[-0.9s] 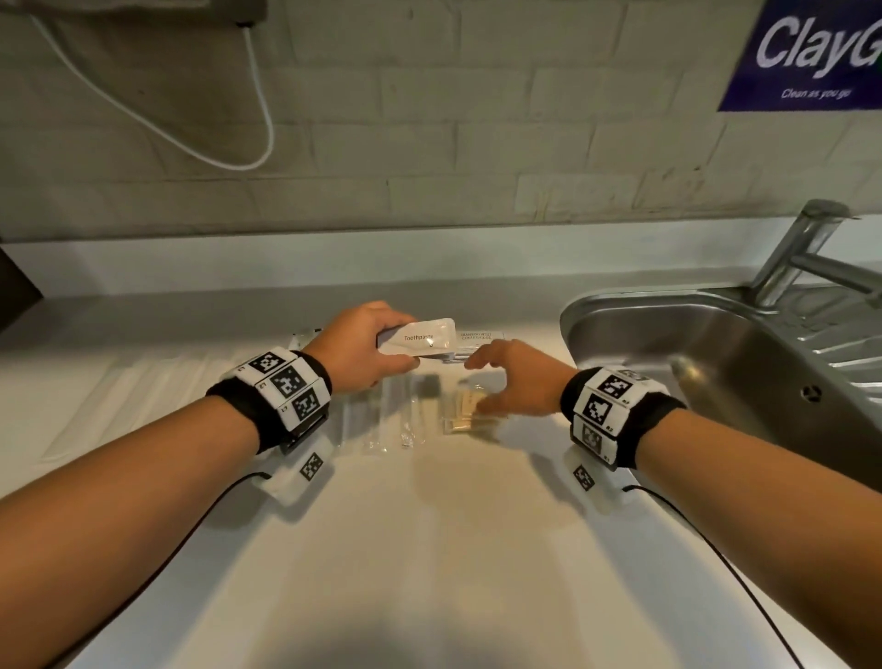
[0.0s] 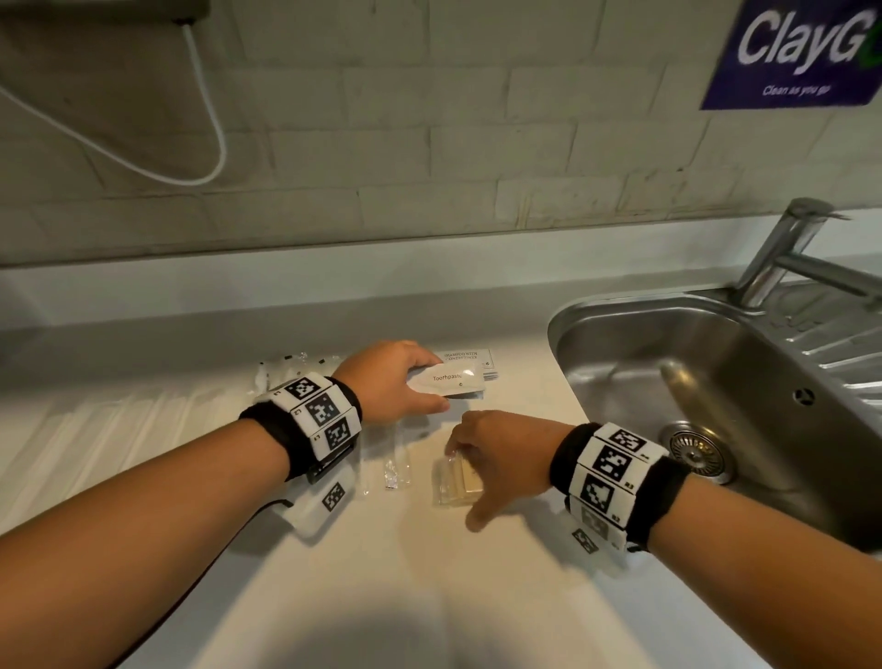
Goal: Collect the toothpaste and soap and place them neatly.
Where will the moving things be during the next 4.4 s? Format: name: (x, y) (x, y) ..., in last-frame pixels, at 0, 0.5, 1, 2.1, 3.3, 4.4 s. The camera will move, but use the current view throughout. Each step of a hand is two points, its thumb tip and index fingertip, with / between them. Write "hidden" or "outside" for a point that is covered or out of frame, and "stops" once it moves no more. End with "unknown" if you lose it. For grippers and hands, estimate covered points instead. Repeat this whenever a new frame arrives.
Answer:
white toothpaste sachets: (446, 378) (476, 391) (472, 406) stops
beige soap in clear wrapper: (463, 479) (481, 478) (481, 478) (481, 478) (475, 467) (473, 455)
left hand: (450, 399)/(445, 364) (477, 412)/(471, 391) (466, 432)/(461, 402) (457, 427)/(452, 397) (479, 515)/(463, 450) (471, 497)/(463, 436)
right hand: (463, 522)/(452, 456) (488, 420)/(476, 375) (485, 432)/(480, 400) (483, 429)/(475, 386) (491, 514)/(489, 456) (494, 498)/(479, 434)

